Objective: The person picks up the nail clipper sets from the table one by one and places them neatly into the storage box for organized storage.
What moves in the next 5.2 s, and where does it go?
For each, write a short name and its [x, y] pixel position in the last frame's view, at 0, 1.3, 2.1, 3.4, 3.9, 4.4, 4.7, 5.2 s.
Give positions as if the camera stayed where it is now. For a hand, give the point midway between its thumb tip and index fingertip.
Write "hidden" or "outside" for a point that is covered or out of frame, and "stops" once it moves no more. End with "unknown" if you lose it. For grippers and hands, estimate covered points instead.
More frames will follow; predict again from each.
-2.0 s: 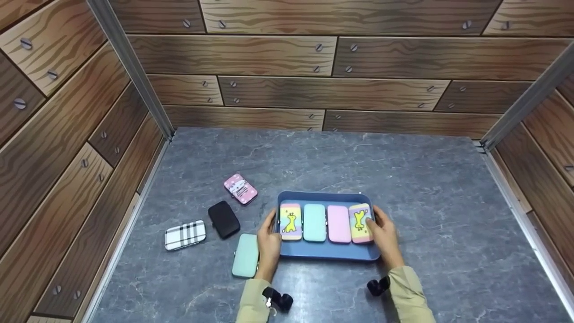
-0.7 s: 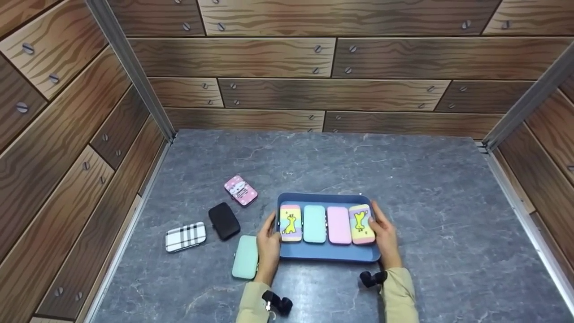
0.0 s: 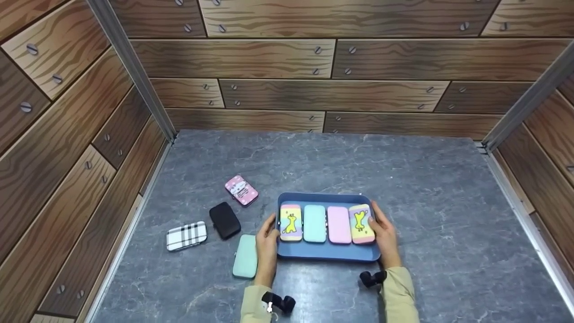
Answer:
mint green nail clipper case: [246, 257] [248, 256] [249, 257] [272, 232] [294, 223] [317, 219] [328, 220] [344, 221]
left hand: [284, 225] [245, 253] [255, 258] [277, 234] [298, 225] [320, 222] [331, 223] [346, 225]

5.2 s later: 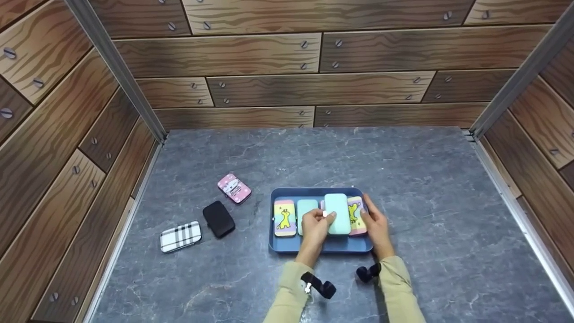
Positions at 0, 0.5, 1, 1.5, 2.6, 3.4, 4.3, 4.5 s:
mint green nail clipper case: [337, 214] [346, 212] [350, 213] stops
left hand: [339, 217] [348, 215] [352, 215] [351, 216] [354, 222] [353, 223] [291, 205] [280, 205]

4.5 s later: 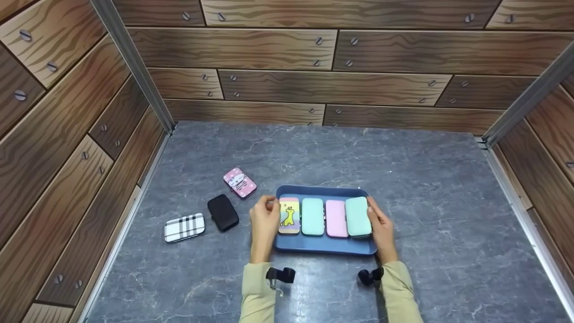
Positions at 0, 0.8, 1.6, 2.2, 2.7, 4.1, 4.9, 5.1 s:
black nail clipper case: [223, 213] [223, 212] [223, 211] [224, 212] [228, 216] [282, 197] [315, 209] [324, 213]
left hand: [285, 203] [243, 211] [235, 213] [234, 213] [232, 218] [283, 197] [317, 208] [325, 211]

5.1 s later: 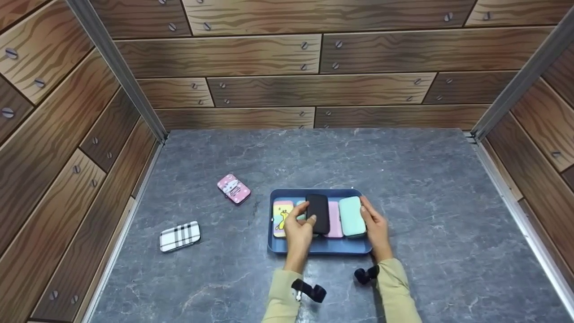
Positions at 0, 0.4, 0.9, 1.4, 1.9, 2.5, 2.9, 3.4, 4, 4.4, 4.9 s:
black nail clipper case: [317, 214] [326, 217] stops
left hand: [319, 212] [329, 215] [332, 215] [332, 215] [335, 218] [332, 218] [333, 218] [331, 218] [312, 208] [300, 204] [284, 199]

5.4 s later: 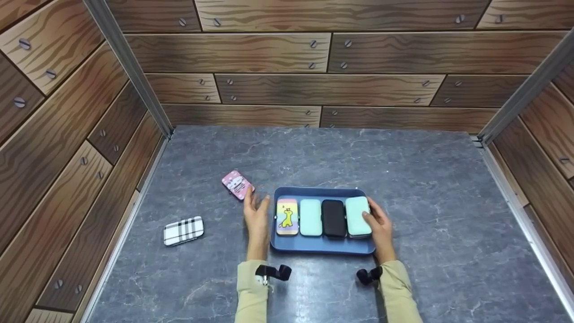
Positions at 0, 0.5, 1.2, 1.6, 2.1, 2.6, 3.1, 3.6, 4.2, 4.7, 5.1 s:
left hand: [268, 195] [257, 196] [247, 200] [242, 198] [241, 195] [243, 191] [247, 191] [247, 193] [245, 192] [243, 196] [238, 194]

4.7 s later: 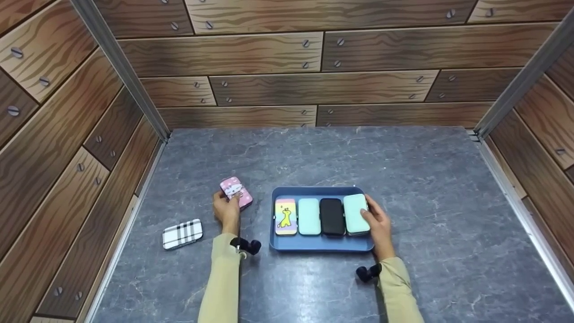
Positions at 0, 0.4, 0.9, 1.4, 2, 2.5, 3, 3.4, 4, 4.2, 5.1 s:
pink cartoon cat nail clipper case: [236, 192] [231, 191] [231, 191] [237, 195] [250, 199] [261, 204] [274, 205] [285, 208] [298, 211] [302, 214] [309, 215]
left hand: [241, 197] [236, 196] [236, 194] [240, 197] [252, 200] [264, 204] [277, 207] [288, 208] [300, 210] [303, 212] [310, 212]

